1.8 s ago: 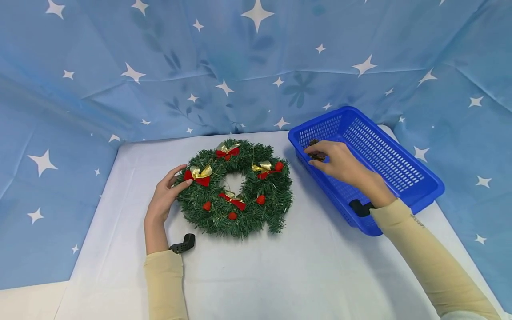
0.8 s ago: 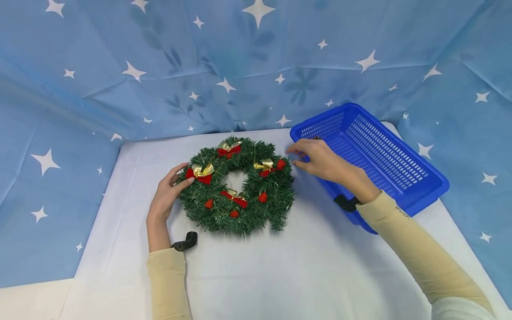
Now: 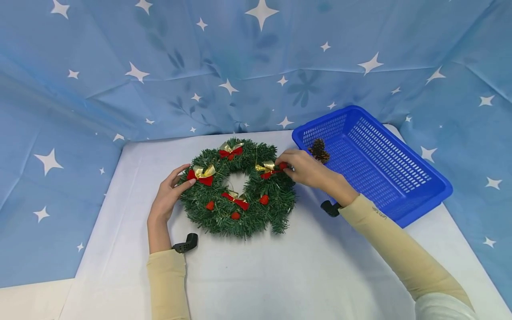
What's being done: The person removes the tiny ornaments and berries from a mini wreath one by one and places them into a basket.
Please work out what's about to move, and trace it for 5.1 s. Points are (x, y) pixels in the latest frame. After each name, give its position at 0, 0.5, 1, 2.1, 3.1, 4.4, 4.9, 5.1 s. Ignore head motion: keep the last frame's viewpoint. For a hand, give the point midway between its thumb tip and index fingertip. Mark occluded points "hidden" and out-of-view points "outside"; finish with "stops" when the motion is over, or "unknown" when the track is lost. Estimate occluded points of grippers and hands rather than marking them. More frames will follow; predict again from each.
small red berry ornament: (283, 165) (284, 164) (285, 163) (305, 150) (327, 158) (327, 164) stops
right hand: (285, 168) (285, 167) (287, 164) (308, 151) (331, 158) (332, 168) stops

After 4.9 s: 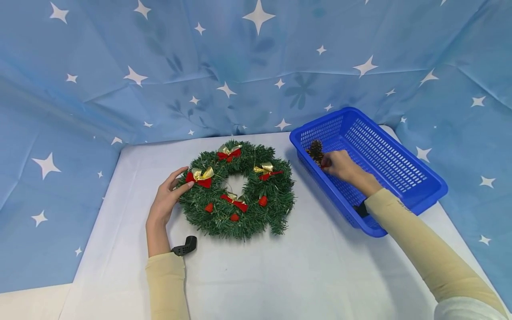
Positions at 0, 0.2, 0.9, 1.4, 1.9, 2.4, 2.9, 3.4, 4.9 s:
right hand: (327, 168) (328, 168) (330, 165) (335, 164) (336, 162) (328, 167) (304, 175) (283, 182) (263, 206)

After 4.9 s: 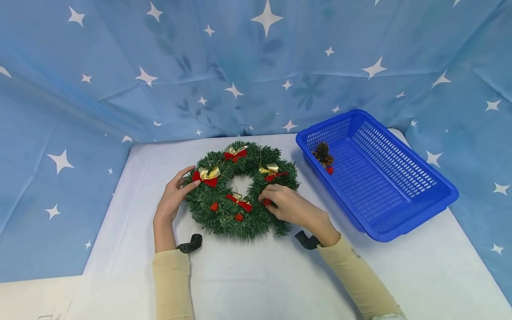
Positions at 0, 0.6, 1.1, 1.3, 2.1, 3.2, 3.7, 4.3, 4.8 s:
small red berry ornament: (266, 202) (267, 203) (267, 202) (267, 201) (289, 190) (325, 166) (334, 156) (335, 157) (333, 164)
right hand: (267, 206) (268, 207) (267, 206) (267, 204) (289, 194) (324, 171) (334, 160) (336, 161) (335, 168)

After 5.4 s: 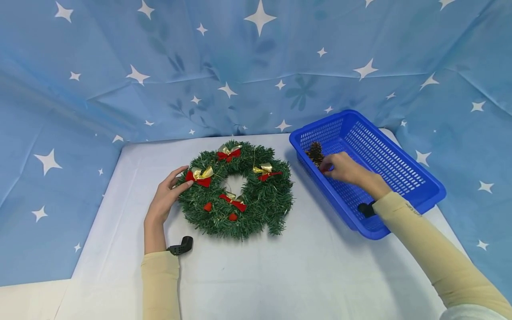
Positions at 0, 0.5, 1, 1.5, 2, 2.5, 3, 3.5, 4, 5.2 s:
right hand: (327, 173) (325, 173) (326, 172) (327, 172) (331, 166) (330, 168) (321, 173) (307, 181) (286, 194) (238, 221)

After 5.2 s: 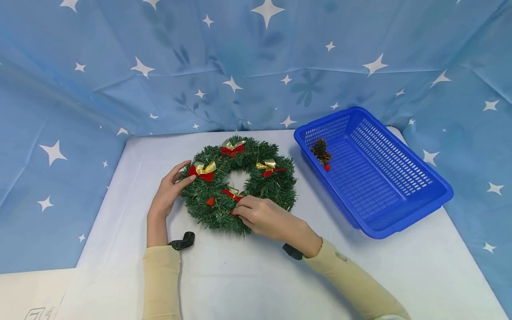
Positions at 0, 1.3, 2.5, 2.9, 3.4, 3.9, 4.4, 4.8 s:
small red berry ornament: (235, 213) hidden hidden hidden hidden hidden (321, 163) (326, 160)
right hand: (241, 217) (239, 216) (260, 207) (270, 201) (287, 192) (305, 179) (322, 166) (328, 163)

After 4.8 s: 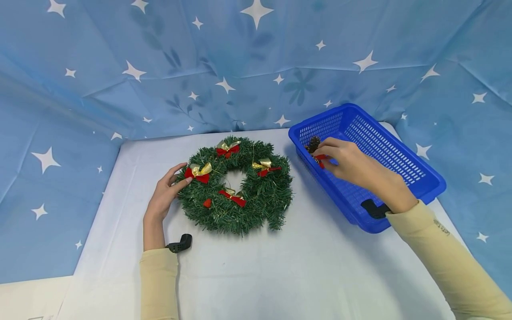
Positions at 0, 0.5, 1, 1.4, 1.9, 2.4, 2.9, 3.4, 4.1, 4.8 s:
small red berry ornament: (321, 157) (323, 155) (325, 159) (325, 163) (325, 165) hidden hidden hidden (334, 174) (334, 174)
right hand: (322, 160) (326, 157) (328, 163) (328, 167) (328, 169) (327, 169) (328, 169) (327, 170) (326, 161) (312, 157)

